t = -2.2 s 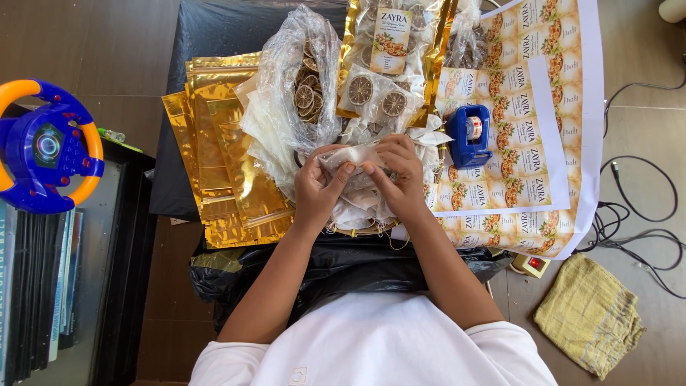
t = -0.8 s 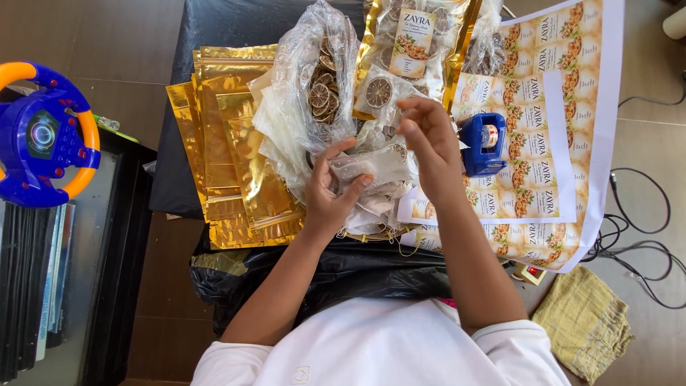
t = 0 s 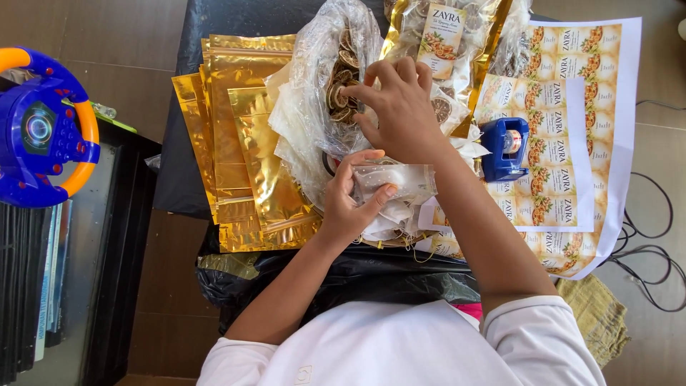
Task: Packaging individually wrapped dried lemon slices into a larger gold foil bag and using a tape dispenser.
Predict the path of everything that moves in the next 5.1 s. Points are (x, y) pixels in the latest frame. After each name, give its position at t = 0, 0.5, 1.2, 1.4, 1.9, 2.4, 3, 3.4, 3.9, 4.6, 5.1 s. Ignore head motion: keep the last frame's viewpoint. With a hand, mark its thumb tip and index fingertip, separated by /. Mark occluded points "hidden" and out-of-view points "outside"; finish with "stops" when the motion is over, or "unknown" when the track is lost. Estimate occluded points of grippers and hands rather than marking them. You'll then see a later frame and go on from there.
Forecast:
small translucent sachet with white tea bag: (392, 181) (392, 179) (393, 181) (393, 177) (398, 179) (408, 175) (407, 175) (411, 175) (398, 171) (418, 174) (412, 171)
dried lemon slice: (339, 96) (339, 96) (349, 112) (384, 120) (410, 175) (410, 179) (399, 180) (399, 181) (397, 178) hidden hidden
left hand: (393, 188)/(380, 156) (390, 187)/(375, 155) (391, 188)/(375, 156) (393, 188)/(371, 152) (395, 183)/(374, 152) (400, 186)/(401, 163) (399, 188)/(392, 164) (397, 187)/(386, 166) (391, 184)/(369, 164) (398, 193)/(381, 162) (401, 190)/(395, 175)
right hand: (355, 113)/(343, 92) (342, 133)/(329, 89) (357, 101)/(359, 99) (389, 111)/(390, 101) (402, 190)/(421, 159) (417, 176)/(419, 169) (418, 181)/(439, 157) (422, 187)/(443, 158) (408, 185)/(424, 173) (419, 186)/(454, 153) (410, 187)/(451, 167)

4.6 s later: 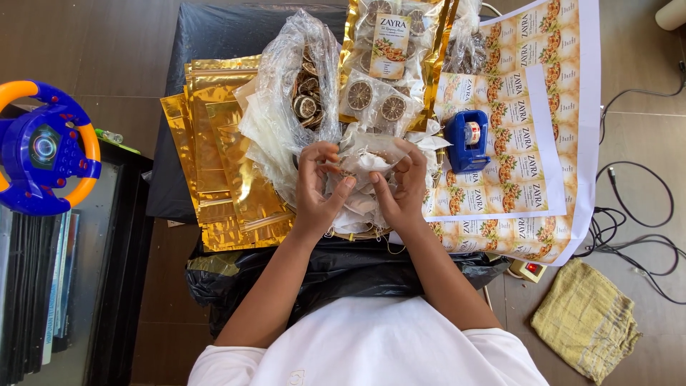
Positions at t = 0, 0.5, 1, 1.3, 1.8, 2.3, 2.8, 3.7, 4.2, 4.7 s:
small translucent sachet with white tea bag: (370, 161) (365, 159) (361, 164) (361, 164) (360, 159) (358, 165) (358, 172) (361, 164) stops
left hand: (352, 179)/(333, 152) (357, 177)/(352, 165) (360, 179)/(356, 166) (359, 178)/(357, 166) (355, 175)/(355, 163) (358, 178)/(354, 166) (356, 175)/(353, 171) (347, 170)/(350, 168) (353, 171)/(357, 169) (342, 167)/(348, 168)
right hand: (375, 173)/(402, 140) (364, 174)/(395, 150) (359, 181)/(361, 164) (361, 177)/(357, 164) (368, 175)/(382, 150) (373, 173)/(395, 143) (366, 173)/(385, 143) (371, 170)/(392, 147) (361, 177)/(360, 168) (362, 178)/(366, 161)

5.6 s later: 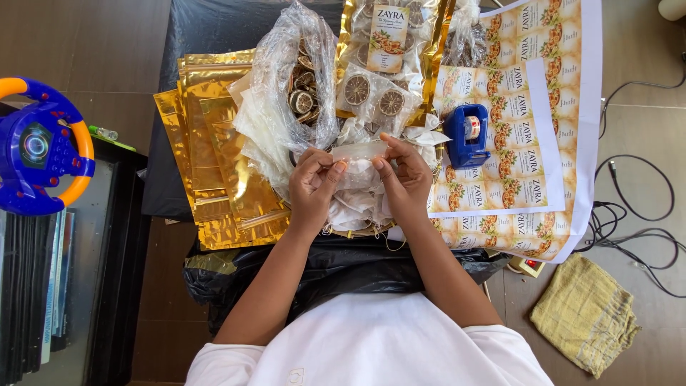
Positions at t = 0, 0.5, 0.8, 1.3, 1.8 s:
left hand: (342, 163)/(337, 171) (344, 165)/(345, 157) (344, 164)/(344, 153) (339, 162)/(342, 162) (337, 161)/(345, 171)
right hand: (376, 161)/(384, 138) (376, 159)/(378, 142) (378, 159)/(379, 143) (379, 161)/(373, 163) (380, 160)/(372, 169)

